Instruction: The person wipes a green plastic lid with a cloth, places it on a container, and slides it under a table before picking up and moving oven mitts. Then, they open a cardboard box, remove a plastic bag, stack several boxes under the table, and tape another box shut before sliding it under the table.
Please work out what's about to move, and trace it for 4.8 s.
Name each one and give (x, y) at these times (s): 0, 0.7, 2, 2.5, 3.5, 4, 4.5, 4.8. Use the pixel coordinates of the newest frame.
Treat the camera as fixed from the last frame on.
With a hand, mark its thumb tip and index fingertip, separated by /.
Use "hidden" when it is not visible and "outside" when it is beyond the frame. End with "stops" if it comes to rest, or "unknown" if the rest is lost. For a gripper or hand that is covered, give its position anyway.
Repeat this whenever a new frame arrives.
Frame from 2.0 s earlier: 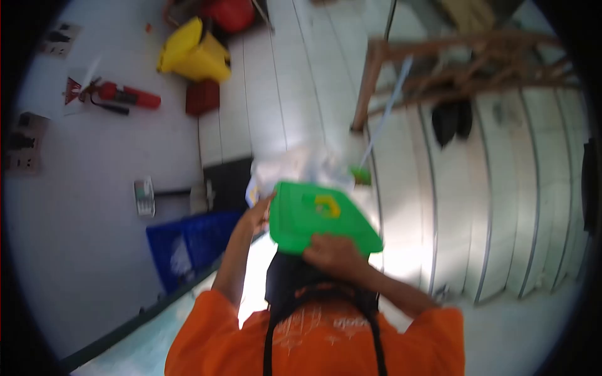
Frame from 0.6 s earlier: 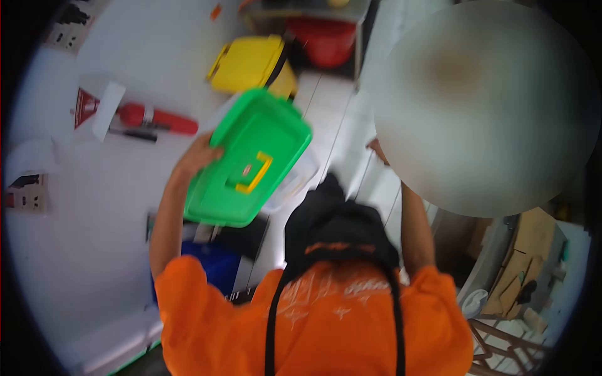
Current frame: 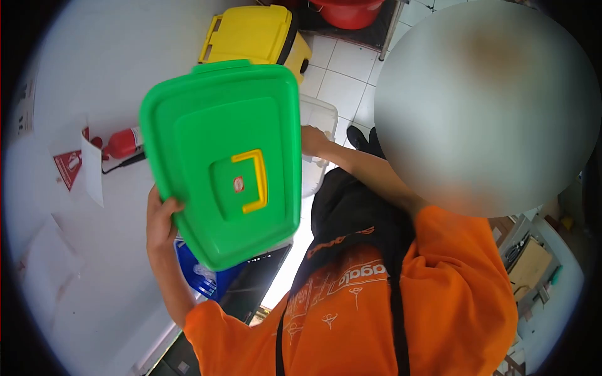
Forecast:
green plastic lid with yellow handle: (229, 169) (190, 184) (287, 218) (277, 194) (276, 157) (359, 114) (506, 86) (526, 103)
clear plastic storage container: (314, 141) (253, 101) (277, 185) (263, 159) (293, 123) (394, 93) (468, 38) (509, 47)
left hand: (178, 201)/(181, 175) (153, 253)/(149, 238) (283, 245)/(282, 245) (272, 220)/(273, 222) (261, 170)/(255, 164) (333, 120)/(327, 114) (501, 71)/(496, 60) (547, 88)/(544, 80)
right hand: (291, 141)/(295, 121) (255, 145)/(256, 146) (275, 43)/(279, 42) (242, 45)/(250, 34) (449, 116)/(454, 103) (485, 99)/(481, 94) (510, 101)/(493, 100) (528, 119)/(516, 112)

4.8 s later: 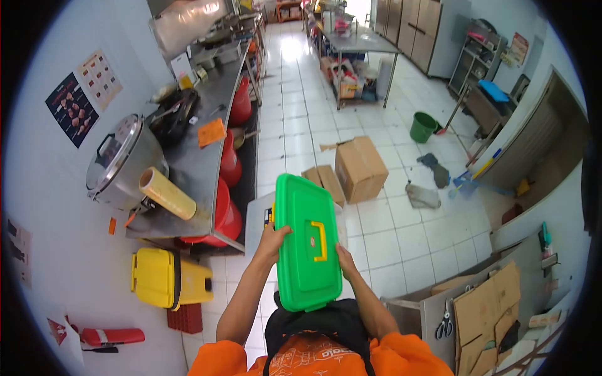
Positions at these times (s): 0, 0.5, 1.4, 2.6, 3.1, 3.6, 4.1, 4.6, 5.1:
green plastic lid with yellow handle: (309, 243) (376, 234) (362, 223) (440, 174) (437, 143) (440, 128) (429, 161) (438, 179) (463, 142)
clear plastic storage container: (262, 221) (328, 229) (323, 209) (426, 140) (424, 122) (422, 108) (439, 122) (453, 135) (465, 147)
blue-grey wiping cloth: (429, 162) (429, 162) (429, 162) (429, 162) (429, 162) (429, 162) (429, 162) (426, 161) (451, 134)
left hand: (289, 226)/(291, 219) (318, 212)/(326, 221) (359, 228)/(343, 219) (429, 157)/(425, 153) (428, 123)/(420, 120) (434, 120)/(427, 119) (438, 150)/(433, 156) (446, 167)/(444, 174) (469, 143)/(468, 147)
right hand: (338, 241)/(332, 243) (385, 256)/(373, 256) (366, 244)/(351, 247) (445, 236)/(437, 243) (457, 158)/(452, 166) (454, 157)/(453, 160) (438, 165)/(438, 164) (427, 160)/(427, 160) (455, 142)/(450, 141)

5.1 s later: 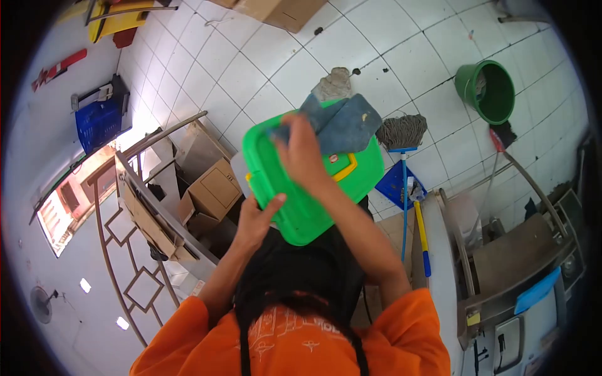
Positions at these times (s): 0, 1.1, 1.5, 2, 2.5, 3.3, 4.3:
green plastic lid with yellow handle: (313, 169) (220, 224) (227, 233) (234, 213) (228, 231) (225, 319) (249, 304)
clear plastic storage container: (241, 174) (174, 232) (167, 227) (156, 220) (142, 210) (119, 274) (147, 260)
blue-grey wiping cloth: (337, 124) (237, 177) (271, 160) (254, 244) (314, 224) (395, 148) (333, 266)
left hand: (282, 193)/(282, 188) (208, 240)/(210, 232) (215, 241)/(206, 220) (182, 213)/(199, 201) (163, 220)/(188, 205) (182, 318)/(187, 285) (182, 289)/(199, 271)
right hand: (275, 135)/(286, 120) (205, 166)/(210, 156) (235, 152)/(243, 145) (227, 238)/(234, 223) (294, 210)/(300, 196) (400, 133)/(406, 124) (280, 177)/(292, 146)

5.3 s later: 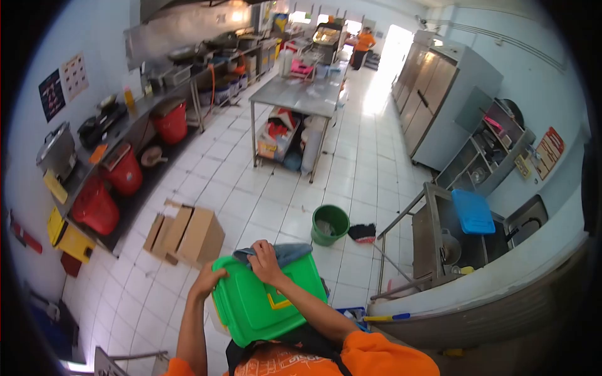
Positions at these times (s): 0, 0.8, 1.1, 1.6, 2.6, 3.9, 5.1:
green plastic lid with yellow handle: (271, 295) (263, 291) (258, 293) (248, 289) (250, 289) (250, 289) (260, 285)
clear plastic storage container: (217, 318) hidden hidden hidden (211, 328) hidden (222, 324)
blue-grey wiping cloth: (278, 253) (272, 251) (281, 244) (298, 281) (251, 283) (267, 283) (271, 259)
left hand: (225, 272)/(229, 266) (218, 276)/(223, 268) (213, 284)/(217, 275) (200, 290)/(203, 280) (198, 280)/(203, 275) (208, 278)/(210, 272) (221, 279)/(224, 269)
right hand: (250, 257)/(252, 247) (254, 267)/(252, 256) (280, 247)/(284, 242) (302, 282)/(304, 279) (214, 272)/(211, 261) (249, 282)/(244, 274) (234, 246)/(238, 243)

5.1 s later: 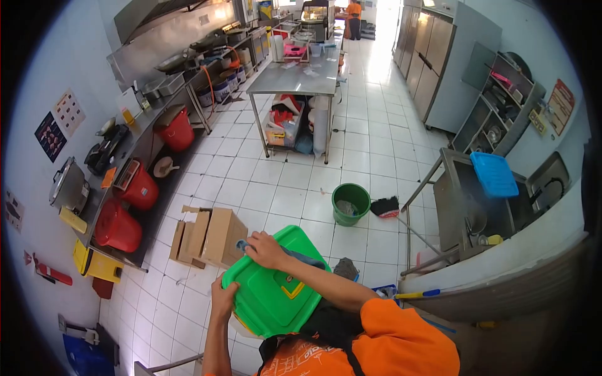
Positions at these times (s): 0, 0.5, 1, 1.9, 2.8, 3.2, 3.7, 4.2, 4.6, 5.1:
green plastic lid with yellow handle: (277, 284) (276, 284) (283, 284) (285, 280) (257, 277) (241, 263) (225, 260) (199, 260) (216, 274) (217, 322)
clear plastic storage container: (243, 328) (241, 327) (244, 328) (248, 323) (239, 332) (253, 319) (235, 316) (217, 311) (183, 300) (231, 360)
blue-grey wiping cloth: (287, 255) (288, 263) (286, 256) (299, 223) (315, 261) (292, 251) (277, 241) (259, 300) (260, 274) (299, 299)
left hand: (236, 283)/(239, 272) (237, 281)/(239, 271) (240, 283)/(241, 270) (244, 277)/(245, 265) (213, 292)/(215, 287) (211, 298)/(212, 295) (201, 294)/(202, 292) (185, 286)/(185, 283) (200, 299)/(190, 291) (199, 336)/(196, 331)
right hand: (247, 247)/(251, 243) (254, 271)/(249, 261) (246, 262)/(244, 255) (297, 220)/(298, 219) (307, 245)/(307, 249) (288, 235)/(289, 230) (274, 242)/(274, 242) (254, 295)/(255, 290) (258, 273)/(256, 268) (289, 284)/(291, 280)

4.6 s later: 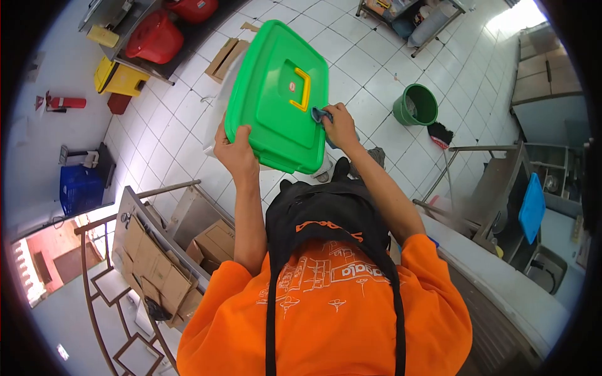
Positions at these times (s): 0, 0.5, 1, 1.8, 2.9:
green plastic lid with yellow handle: (282, 96) (244, 155) (207, 211) (251, 267) (289, 310)
clear plastic storage container: (219, 118) (238, 207) (198, 244) (284, 290) (288, 293)
blue-grey wiping cloth: (322, 118) (339, 166) (266, 68) (238, 93) hidden
left hand: (244, 122)/(235, 107) (213, 167)/(211, 160) (196, 224)/(192, 220) (252, 279)/(250, 282) (314, 313)/(315, 307)
right hand: (322, 116)/(323, 110) (339, 145)/(342, 141) (283, 51)/(290, 41) (338, 144)/(332, 138) (293, 302)/(286, 298)

